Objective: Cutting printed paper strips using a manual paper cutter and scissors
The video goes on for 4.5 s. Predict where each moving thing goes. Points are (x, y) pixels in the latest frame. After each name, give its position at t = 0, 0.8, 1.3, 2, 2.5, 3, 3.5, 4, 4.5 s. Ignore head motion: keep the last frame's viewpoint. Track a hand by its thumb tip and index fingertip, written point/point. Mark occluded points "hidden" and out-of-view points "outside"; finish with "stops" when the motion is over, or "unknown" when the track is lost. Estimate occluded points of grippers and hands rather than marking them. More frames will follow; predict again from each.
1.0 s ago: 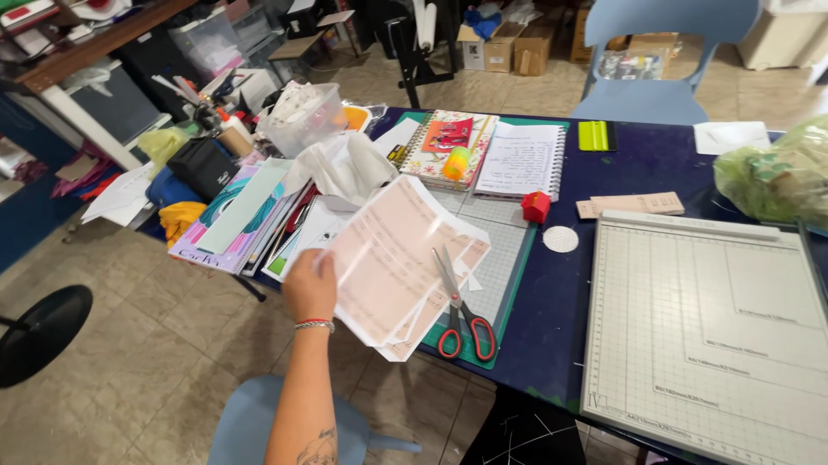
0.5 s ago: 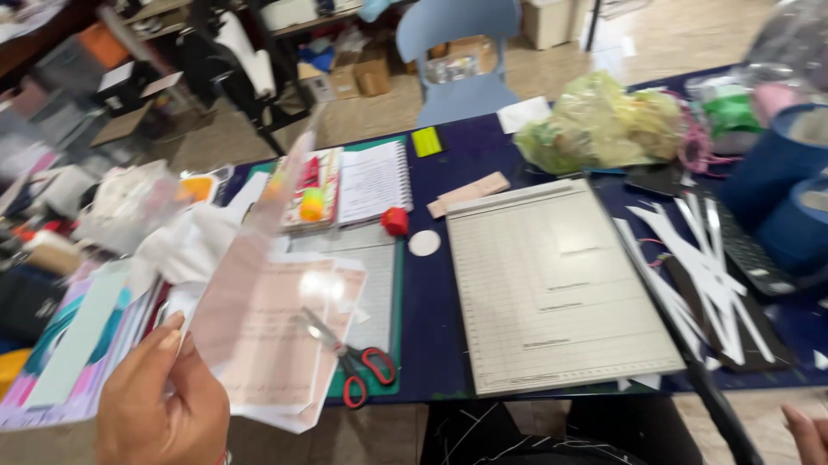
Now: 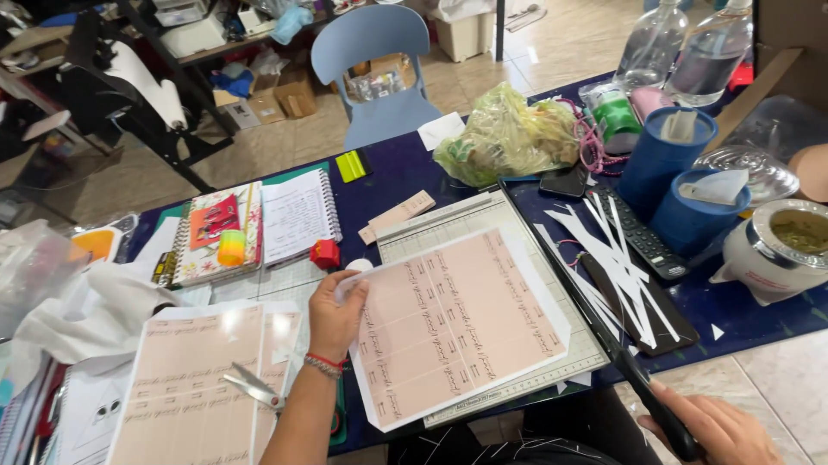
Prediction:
pink printed label sheet: (455, 323) (470, 316) (466, 312) (466, 312) (472, 315) stops
black paper cutter blade arm: (605, 338) (644, 294) (663, 272) (634, 259) (625, 282) (629, 327) (634, 336) (629, 333) (626, 330)
left hand: (364, 283)/(359, 275) (557, 324)/(518, 241) (554, 222)/(572, 239) (646, 397)/(693, 382) (559, 315)/(523, 245) (563, 312)/(523, 235) stops

